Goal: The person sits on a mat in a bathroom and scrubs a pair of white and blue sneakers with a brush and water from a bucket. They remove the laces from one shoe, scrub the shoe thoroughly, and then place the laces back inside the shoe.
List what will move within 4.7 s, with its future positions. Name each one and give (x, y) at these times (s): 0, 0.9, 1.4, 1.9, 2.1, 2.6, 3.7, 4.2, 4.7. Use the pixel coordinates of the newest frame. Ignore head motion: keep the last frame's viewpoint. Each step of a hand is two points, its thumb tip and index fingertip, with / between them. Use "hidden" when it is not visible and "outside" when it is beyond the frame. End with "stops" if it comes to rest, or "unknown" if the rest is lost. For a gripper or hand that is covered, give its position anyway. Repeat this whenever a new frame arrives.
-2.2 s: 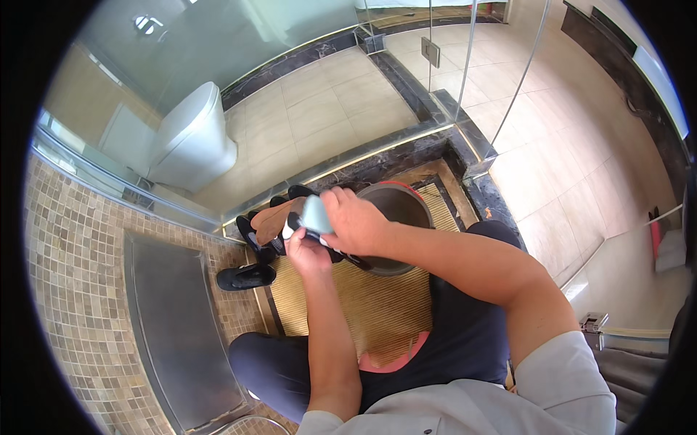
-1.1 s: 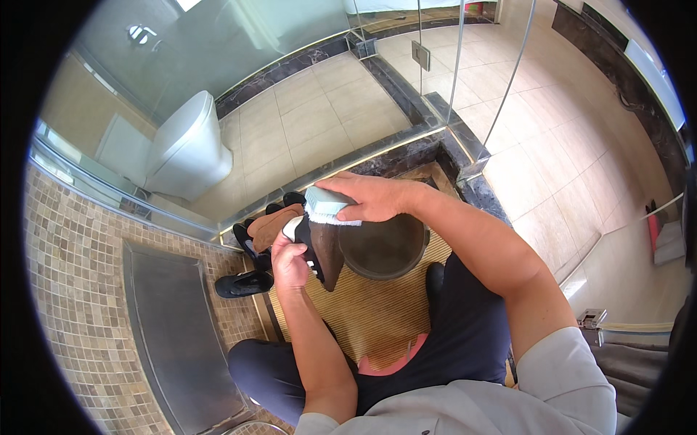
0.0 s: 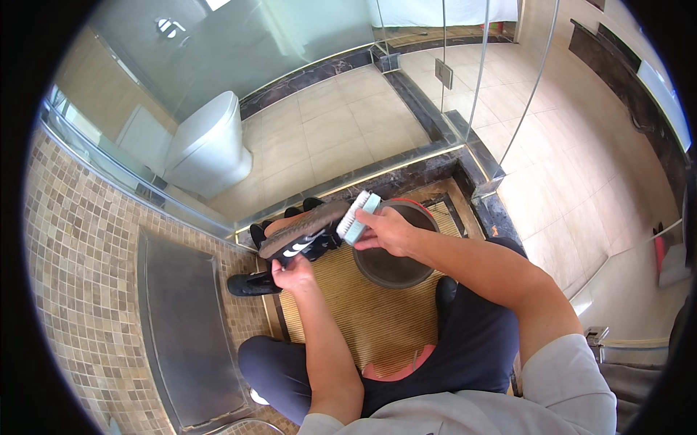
light blue scrub brush: (358, 216) (380, 179) (387, 182) (397, 189) (396, 191) (395, 195) (395, 204) (390, 190) (393, 189)
black sneaker with white stripes: (305, 234) (333, 219) (387, 241) (400, 248) (400, 246) (395, 252) (354, 234) (368, 225) (384, 229)
left hand: (272, 259)/(271, 246) (292, 239)/(298, 221) (387, 235)/(387, 231) (426, 258)/(421, 250) (427, 254)/(422, 247) (421, 260)/(416, 257) (322, 245)/(329, 232) (343, 250)/(359, 241) (370, 247)/(383, 241)
right hand: (357, 212)/(352, 220) (374, 187)/(399, 168) (383, 190)/(406, 170) (398, 200)/(415, 174) (398, 204)/(415, 178) (398, 208)/(414, 184) (391, 203)/(411, 192) (380, 181)/(391, 185) (381, 185)/(398, 180)

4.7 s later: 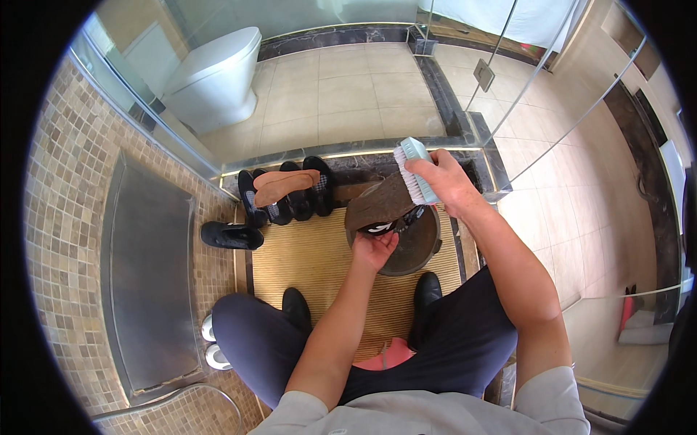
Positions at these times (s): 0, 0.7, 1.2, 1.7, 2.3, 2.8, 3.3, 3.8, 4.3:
light blue scrub brush: (417, 171) (408, 170) (319, 194) (313, 193) (314, 198) (314, 201) (335, 198) (381, 199) (373, 200)
black sneaker with white stripes: (383, 209) (374, 197) (313, 228) (256, 268) (241, 264) (231, 269) stops
left hand: (362, 224)/(378, 221) (357, 200)/(377, 198) (289, 234)/(298, 229) (243, 284)/(244, 273) (229, 281)/(243, 276) (217, 269)/(224, 269) (211, 209)/(215, 205) (268, 327)/(269, 322) (275, 327)/(270, 323)
right hand: (409, 164)/(421, 164) (399, 162)/(411, 161) (307, 190)/(323, 183) (301, 191)/(319, 182) (303, 196)/(320, 186) (303, 201)/(320, 189) (326, 199)/(336, 184) (370, 196)/(379, 186) (363, 199)/(372, 186)

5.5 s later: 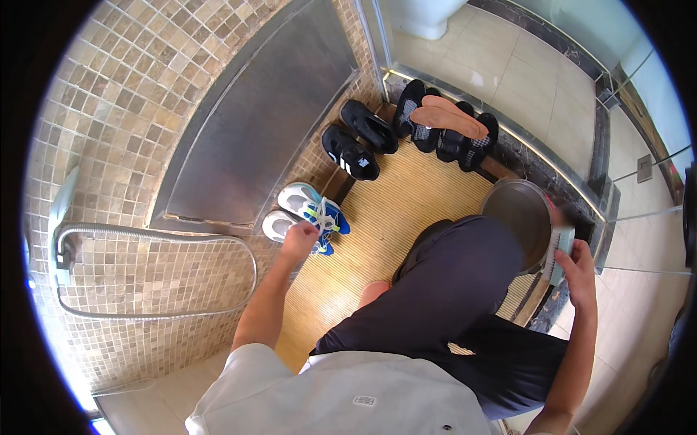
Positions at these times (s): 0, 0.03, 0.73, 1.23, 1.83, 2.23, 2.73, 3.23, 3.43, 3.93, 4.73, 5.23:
light blue scrub brush: (560, 254) (561, 255) (551, 260) (548, 260) (547, 262) (546, 262) (544, 263) (541, 263) (543, 264) (540, 263) (537, 253) (545, 246)
white and blue sneaker: (313, 207) (313, 207) (313, 207) (313, 207) (313, 207) (313, 207) (313, 207) (313, 207) (316, 207) (316, 204) (404, 116) (470, 47)
left hand: (315, 234)/(316, 232) (317, 238)/(318, 236) (349, 289)/(351, 288) (365, 272)/(366, 270) (343, 327)/(344, 329) (337, 300)/(337, 300) (268, 231)/(265, 231) (332, 237)/(324, 233) (334, 220)/(308, 218) (321, 213)/(316, 217) (377, 124)/(380, 129) (443, 63)/(446, 58)
right hand: (560, 253)/(564, 242) (560, 252)/(564, 241) (550, 261)/(556, 245) (546, 260)/(554, 245) (546, 262)/(552, 246) (543, 263)/(551, 247) (542, 263)/(549, 249) (540, 263)/(547, 251) (541, 264)/(550, 252) (538, 264)/(546, 251) (534, 258)/(547, 246) (541, 252)/(553, 239)

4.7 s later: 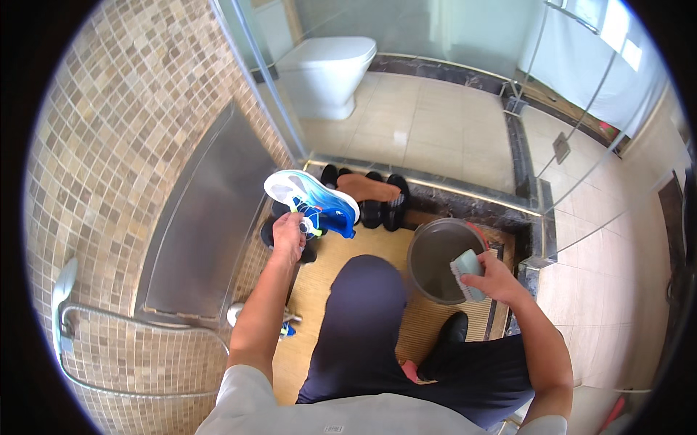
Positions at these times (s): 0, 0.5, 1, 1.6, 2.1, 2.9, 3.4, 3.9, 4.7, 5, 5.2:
light blue scrub brush: (468, 274) (470, 265) (471, 258) (481, 243) (489, 234) (498, 236) (496, 232) (501, 234) (496, 240) (502, 245) (498, 248)
white and blue sneaker: (313, 202) (340, 131) (402, 100) (432, 165) (445, 245) (442, 261) (444, 259) (448, 258) (445, 250) (453, 250) (459, 263)
left hand: (299, 213)/(303, 217) (332, 150)/(335, 144) (397, 119)/(398, 111) (414, 167)/(418, 173) (436, 242)/(434, 245) (431, 263)/(420, 252) (431, 254)/(434, 270) (429, 257)/(432, 263) (431, 256)/(418, 257) (441, 252)/(437, 262) (447, 255)/(440, 266)
right hand: (464, 280)/(477, 265) (465, 272)/(479, 256) (466, 263)/(480, 250) (478, 242)/(496, 238) (486, 235)/(501, 236) (495, 240)/(508, 238) (493, 237)/(506, 234) (499, 239)/(512, 241) (493, 245)/(507, 242) (496, 248)/(513, 244) (494, 253)/(511, 243)

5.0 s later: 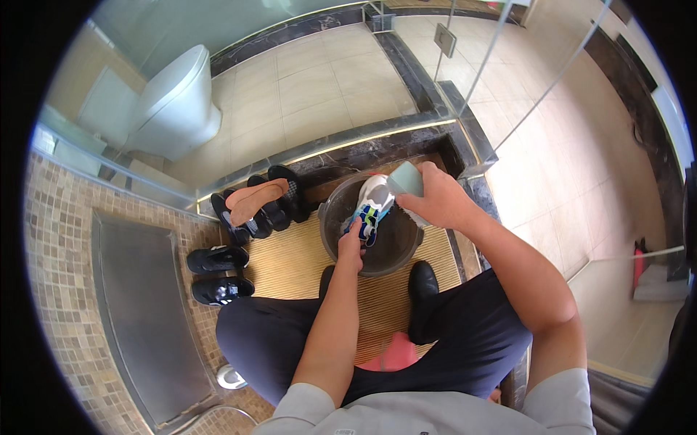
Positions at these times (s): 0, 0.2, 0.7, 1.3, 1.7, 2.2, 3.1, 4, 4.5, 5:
light blue scrub brush: (407, 189) (406, 193) (414, 197) (401, 202) (397, 224) (395, 222) (397, 189) (406, 152) (415, 147) (347, 213)
white and blue sneaker: (369, 210) (383, 220) (392, 224) (356, 206) (367, 207) (370, 209) (359, 188) (350, 188) (350, 194) (350, 221)
left hand: (358, 218)/(362, 228) (366, 219)/(367, 231) (371, 219)/(386, 220) (320, 216)/(346, 202) (348, 210)/(366, 203) (364, 218)/(369, 224) (337, 202)/(346, 193) (347, 195)/(349, 185) (383, 203)/(381, 194) (393, 226)/(394, 211)
right hand: (400, 199)/(423, 179) (403, 203)/(421, 178) (406, 206)/(426, 183) (394, 211)/(414, 186) (385, 225)/(409, 213) (381, 229)/(399, 226) (386, 195)/(409, 171) (399, 167)/(427, 126) (406, 165)/(429, 128) (364, 228)/(343, 194)

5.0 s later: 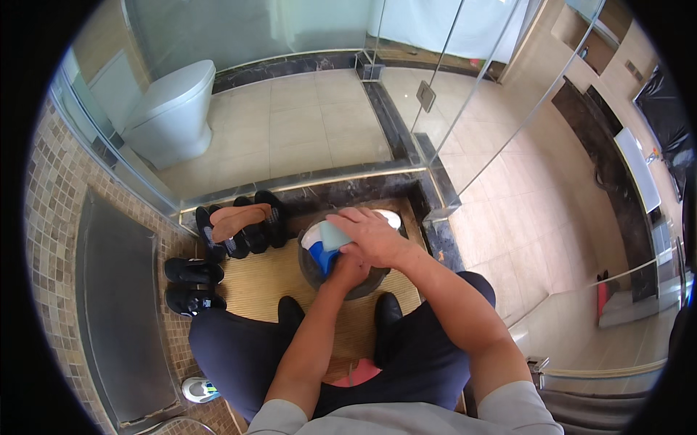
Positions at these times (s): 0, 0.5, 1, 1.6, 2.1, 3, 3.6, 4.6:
light blue scrub brush: (333, 235) (378, 211) (365, 217) (348, 224) (376, 197) (351, 210) (350, 220) (348, 212)
white and blue sneaker: (331, 246) (345, 237) (346, 238) (331, 237) (329, 225) (327, 236) (340, 224) (331, 223)
left hand: (369, 253)/(371, 241) (369, 259)/(368, 251) (373, 266)/(374, 254) (361, 255)/(364, 244) (349, 237)/(350, 222) (349, 238)/(352, 223) (313, 229)/(327, 213) (296, 225)/(322, 212)
right hand: (346, 249)/(332, 218) (383, 226)/(378, 196) (379, 225)/(370, 201) (363, 238)/(357, 207) (378, 215)/(385, 187) (353, 230)/(360, 196) (351, 242)/(363, 213) (346, 230)/(367, 211)

